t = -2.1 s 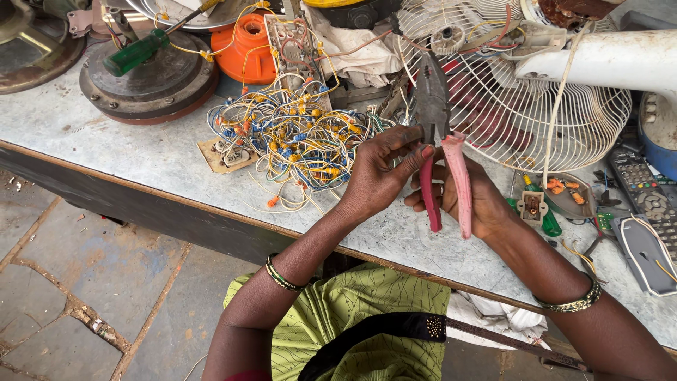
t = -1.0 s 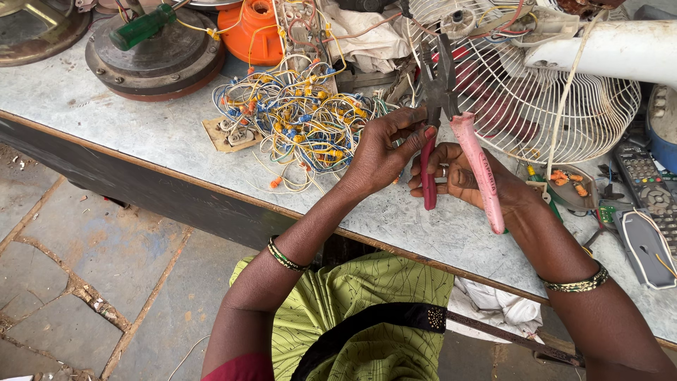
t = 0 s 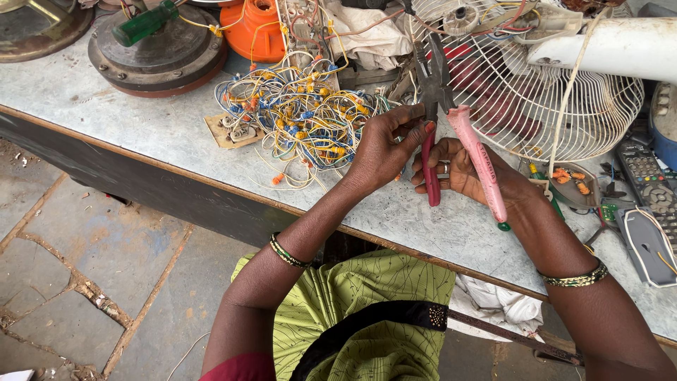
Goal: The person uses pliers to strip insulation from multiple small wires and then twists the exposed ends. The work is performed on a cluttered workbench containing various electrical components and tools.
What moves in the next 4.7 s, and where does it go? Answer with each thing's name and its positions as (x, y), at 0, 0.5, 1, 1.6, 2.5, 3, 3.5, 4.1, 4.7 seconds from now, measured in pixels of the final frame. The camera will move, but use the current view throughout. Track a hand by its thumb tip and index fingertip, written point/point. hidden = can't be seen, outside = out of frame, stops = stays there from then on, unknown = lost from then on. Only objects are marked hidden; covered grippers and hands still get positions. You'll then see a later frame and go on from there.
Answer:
pliers with red and pink handles: (444, 119) (438, 115) (411, 126) (399, 157) (403, 155) (460, 193) (520, 201) (471, 206) (480, 231)
left hand: (428, 130)/(425, 112) (424, 121)/(428, 113) (418, 112)/(424, 98) (405, 138)/(436, 110) (414, 126)/(431, 110) (491, 162)/(514, 146) (494, 252)/(484, 222) (473, 247)/(481, 227) (455, 241)/(470, 220)
right hand: (466, 160)/(430, 163) (456, 148)/(438, 154) (427, 169)/(431, 159) (459, 143)/(456, 142) (466, 249)/(470, 238) (427, 253)/(455, 225) (473, 255)/(479, 240) (435, 248)/(440, 230) (504, 233)/(464, 212)

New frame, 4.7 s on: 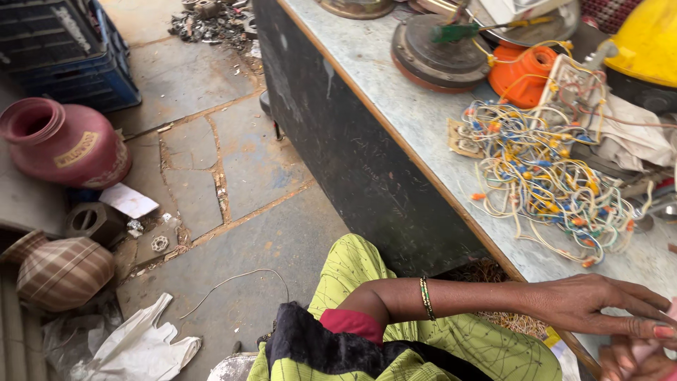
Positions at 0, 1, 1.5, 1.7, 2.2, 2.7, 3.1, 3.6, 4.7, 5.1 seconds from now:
pliers with red and pink handles: (658, 337) hidden hidden hidden hidden hidden outside outside outside outside
tangled string of coloured lights: (545, 175) (545, 175) (545, 175) (545, 175) (545, 175) (545, 175) (545, 175) (545, 175) (665, 119) (657, 116)

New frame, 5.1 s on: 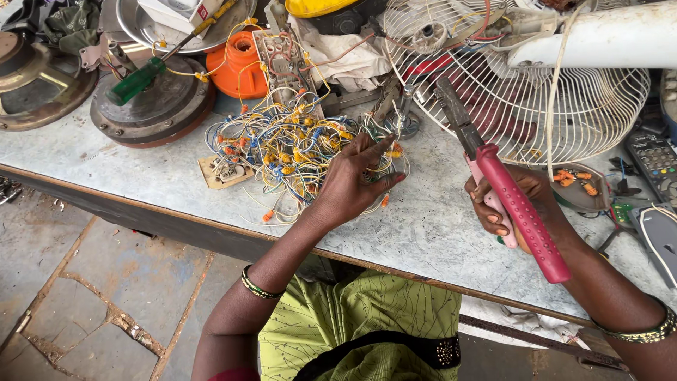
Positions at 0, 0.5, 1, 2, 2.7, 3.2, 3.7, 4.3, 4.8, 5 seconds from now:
pliers with red and pink handles: (490, 167) (482, 168) (475, 175) (475, 175) (476, 173) (468, 172) (490, 150) (477, 158) (474, 157) (480, 158)
tangled string of coloured lights: (304, 150) (304, 148) (306, 155) (305, 156) (312, 158) (329, 158) (325, 172) (317, 178) stops
small beige socket plate: (224, 171) (224, 171) (224, 171) (224, 171) (224, 171) (224, 171) (224, 171) (224, 171) (264, 259) (226, 234)
left hand: (393, 173)/(390, 133) (355, 169)/(357, 156) (373, 207)/(372, 198) (257, 214)/(248, 212) (297, 150)/(293, 159) (298, 130)/(300, 146) (424, 221)/(408, 210) (373, 269)/(357, 247) (274, 261)/(268, 274) (238, 244)/(221, 256)
right hand: (494, 196)/(479, 193) (490, 200)/(476, 193) (479, 204)/(468, 199) (483, 205)/(466, 198) (496, 186)/(467, 197) (514, 170)/(468, 200) (534, 156)/(477, 187) (520, 160)/(472, 194) (515, 157)/(471, 187) (513, 160)/(468, 184)

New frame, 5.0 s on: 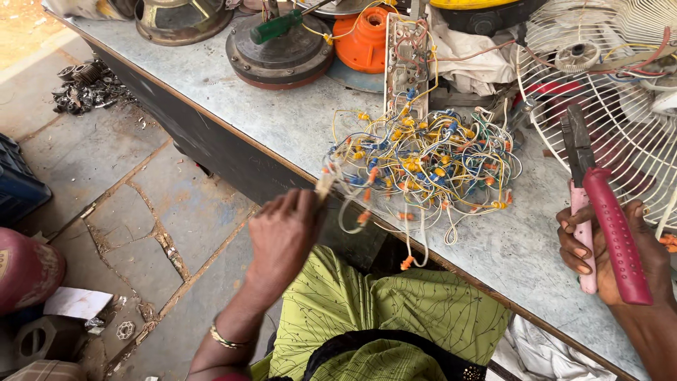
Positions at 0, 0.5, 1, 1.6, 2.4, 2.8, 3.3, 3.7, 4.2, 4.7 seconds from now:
pliers with red and pink handles: (596, 193) (589, 191) (586, 195) (588, 206) (570, 218) (570, 215) (571, 213) (568, 217) (569, 212) (565, 204)
tangled string of coloured lights: (423, 164) (438, 164) (439, 163) (438, 162) (439, 168) (415, 161) (422, 159) (406, 149) (400, 153) (400, 153)
small beige socket plate: (326, 185) (381, 157) (405, 166) (408, 164) (397, 135) (377, 91) (377, 91) hidden hidden hidden
left hand: (324, 200)/(307, 205) (365, 160)/(349, 174) (392, 181)/(386, 169) (393, 183)/(385, 161) (372, 154)/(365, 142) (295, 77)/(273, 38) (360, 86)/(356, 92) outside (337, 98)/(338, 79) (298, 143)/(320, 93)
right hand: (639, 206)/(569, 215) (613, 213)/(577, 217) (638, 208)/(576, 223) (657, 211)/(562, 214) (638, 212)/(543, 213) (636, 207)/(544, 209) (639, 210)/(550, 214) (635, 210)/(555, 231) (631, 210)/(561, 238) (626, 204)/(558, 233)

